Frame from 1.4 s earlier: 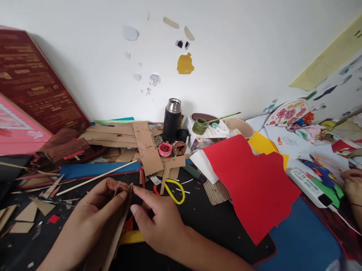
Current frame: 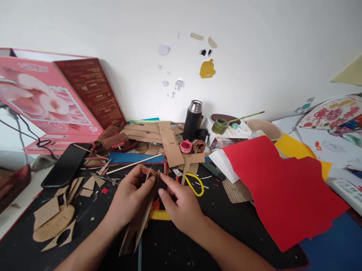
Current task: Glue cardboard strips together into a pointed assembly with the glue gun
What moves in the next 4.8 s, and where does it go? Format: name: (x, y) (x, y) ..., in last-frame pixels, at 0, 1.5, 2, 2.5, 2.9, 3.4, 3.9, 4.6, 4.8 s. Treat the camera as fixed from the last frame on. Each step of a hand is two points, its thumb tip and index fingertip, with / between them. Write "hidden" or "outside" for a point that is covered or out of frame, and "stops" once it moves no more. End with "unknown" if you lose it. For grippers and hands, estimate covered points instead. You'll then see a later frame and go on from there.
pointed cardboard strip assembly: (141, 212) (139, 218) (138, 217) (139, 217) (139, 217) (137, 217) stops
left hand: (156, 175)/(152, 179) (152, 175)/(144, 177) stops
right hand: (160, 191)/(156, 174) (156, 197)/(153, 173) (155, 197)/(152, 175) (155, 198)/(152, 174) (155, 198)/(152, 174) (155, 198)/(152, 175) (154, 199)/(151, 176) (152, 200)/(151, 176) (154, 197)/(152, 176)

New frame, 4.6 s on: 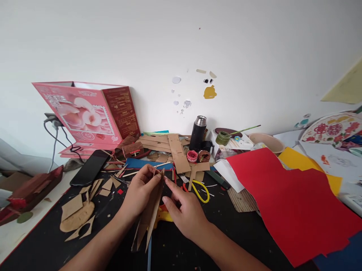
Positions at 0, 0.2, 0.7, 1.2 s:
right hand: (164, 198)/(162, 178) (166, 196)/(163, 178) (169, 186)/(166, 176) (170, 184)/(166, 178)

